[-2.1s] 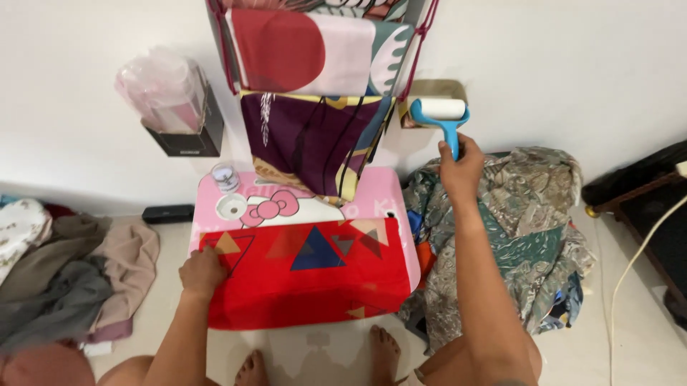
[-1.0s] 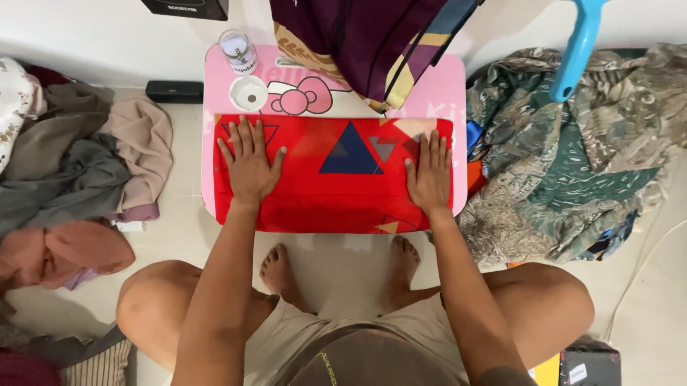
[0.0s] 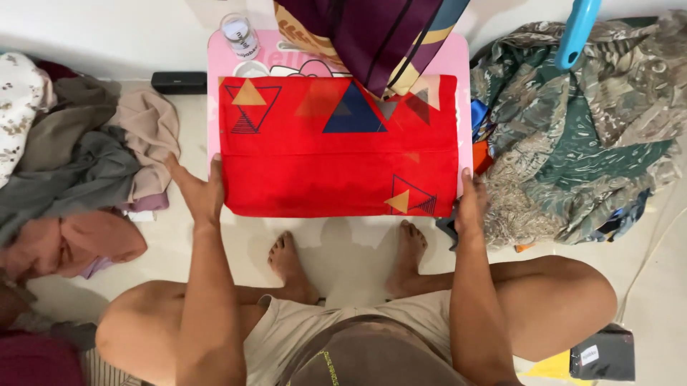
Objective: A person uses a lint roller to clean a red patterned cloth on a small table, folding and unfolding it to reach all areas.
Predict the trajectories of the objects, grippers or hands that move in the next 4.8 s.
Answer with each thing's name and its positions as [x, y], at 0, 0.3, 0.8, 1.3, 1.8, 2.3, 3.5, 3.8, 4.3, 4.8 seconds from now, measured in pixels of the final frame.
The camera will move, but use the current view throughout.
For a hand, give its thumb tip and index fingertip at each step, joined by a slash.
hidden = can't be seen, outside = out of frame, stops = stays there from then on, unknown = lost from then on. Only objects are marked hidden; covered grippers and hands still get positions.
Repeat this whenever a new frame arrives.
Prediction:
left hand: [222, 157]/[172, 152] [241, 177]/[212, 179] [250, 214]/[217, 200] [240, 215]/[232, 210] [230, 205]/[215, 203] [319, 190]/[314, 177] [245, 189]/[227, 178] [234, 201]/[213, 188] [240, 205]/[218, 192] [234, 216]/[228, 215]
right hand: [467, 167]/[477, 171] [440, 187]/[449, 195] [446, 201]/[462, 198] [442, 200]/[451, 204] [460, 168]/[466, 164] [433, 180]/[445, 174] [432, 168]/[449, 134] [456, 207]/[452, 188] [434, 190]/[457, 185] [447, 207]/[463, 193]

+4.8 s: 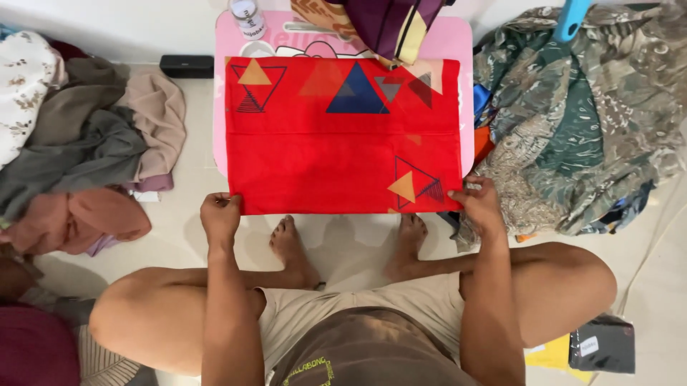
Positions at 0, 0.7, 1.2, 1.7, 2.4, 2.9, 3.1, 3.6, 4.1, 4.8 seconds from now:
left hand: [237, 198]/[232, 197] [252, 218]/[238, 196] [231, 213]/[232, 204] [215, 132]/[216, 135] [235, 141]/[231, 140] [233, 142]/[225, 145] [238, 132]/[221, 122] [238, 131]/[236, 121] [230, 120]/[230, 117] [210, 98]/[214, 100]
right hand: [450, 192]/[467, 179] [453, 213]/[465, 189] [462, 212]/[461, 203] [480, 132]/[477, 129] [453, 146]/[469, 136] [457, 141]/[470, 131] [452, 132]/[469, 120] [454, 126]/[461, 122] [458, 123]/[465, 122] [468, 121]/[477, 115]

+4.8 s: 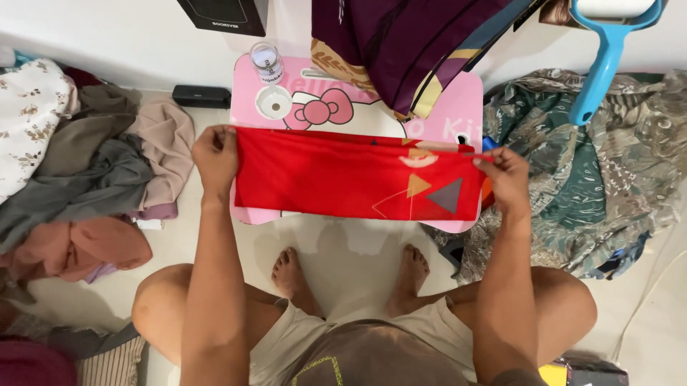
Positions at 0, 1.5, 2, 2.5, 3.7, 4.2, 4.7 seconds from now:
left hand: [231, 129]/[234, 131] [247, 141]/[241, 133] [243, 141]/[237, 137] [248, 140]/[238, 132] [353, 173]/[352, 144] [331, 156]/[319, 124] [330, 152]/[316, 121]
right hand: [472, 160]/[480, 156] [463, 160]/[460, 144] [464, 155]/[463, 142] [463, 154]/[464, 142] [364, 167]/[369, 141] [431, 152]/[454, 127] [440, 145]/[468, 124]

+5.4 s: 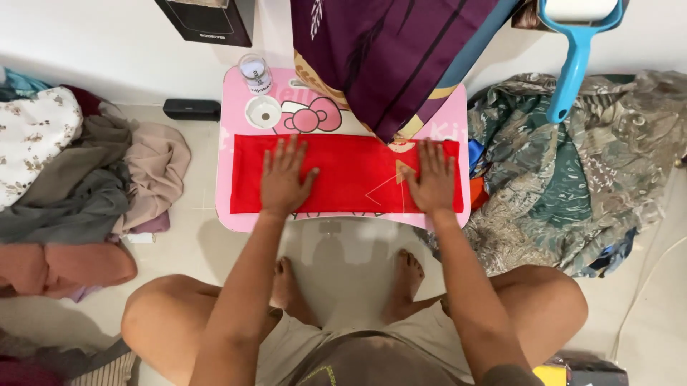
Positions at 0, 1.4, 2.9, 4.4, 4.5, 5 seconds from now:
blue-handled lint roller: [579, 41] [618, 32] [385, 201] [363, 186] [396, 187] [378, 203]
left hand: [318, 170]/[307, 142] [297, 175]/[281, 149] [287, 176]/[272, 150] stops
right hand: [400, 168]/[417, 141] [590, 70]/[598, 68] [401, 208]/[402, 199] [381, 193]/[380, 182] [413, 196]/[413, 185] [398, 208]/[396, 200]

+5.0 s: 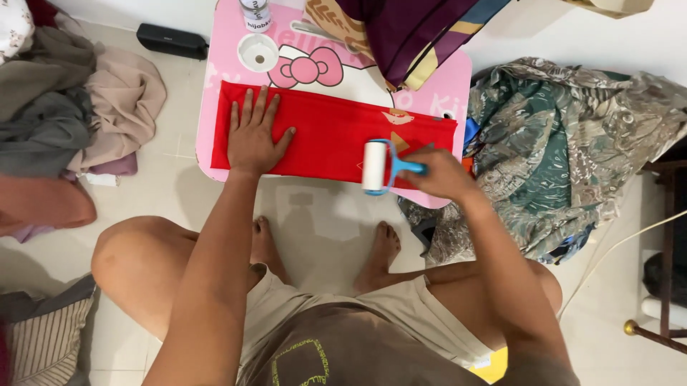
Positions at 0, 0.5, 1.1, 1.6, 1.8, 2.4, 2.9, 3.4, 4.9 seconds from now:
blue-handled lint roller: [390, 167] [438, 160] [437, 132] [384, 133] [367, 138] [388, 159] [462, 171] [388, 124] [266, 146]
right hand: [407, 176]/[405, 167] [450, 173]/[451, 161] [447, 143]/[449, 134] [400, 143]/[398, 134] [383, 147]/[383, 139] [405, 171]/[403, 161] [475, 182]/[475, 175] [404, 139]/[404, 109] [273, 147]/[267, 131]

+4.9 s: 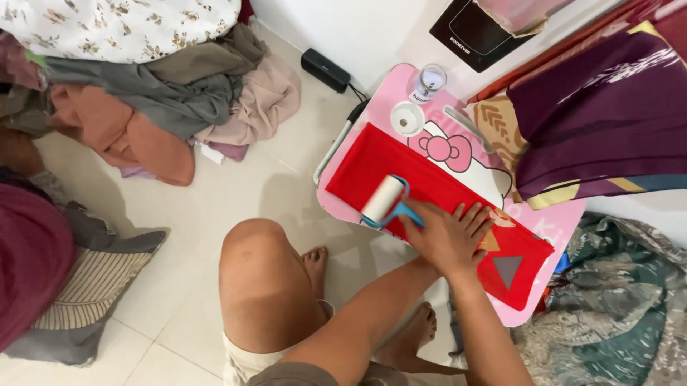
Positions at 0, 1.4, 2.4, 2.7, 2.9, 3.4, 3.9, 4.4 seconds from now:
blue-handled lint roller: [393, 206] [409, 170] [421, 211] [378, 187] [350, 167] [436, 198] [377, 145] [499, 199]
left hand: [487, 254]/[492, 223] [483, 250]/[469, 249] [449, 229]/[458, 212] [482, 250]/[487, 215] [481, 251]/[485, 217] [480, 248]/[470, 242] [478, 240]/[477, 223] [410, 194]/[421, 178]
right hand: [401, 210]/[399, 193] [419, 184]/[419, 162] [435, 221]/[431, 198] [390, 202]/[386, 184] [360, 180]/[358, 162] [449, 214]/[447, 194] [394, 156]/[389, 137] [509, 216]/[515, 195]

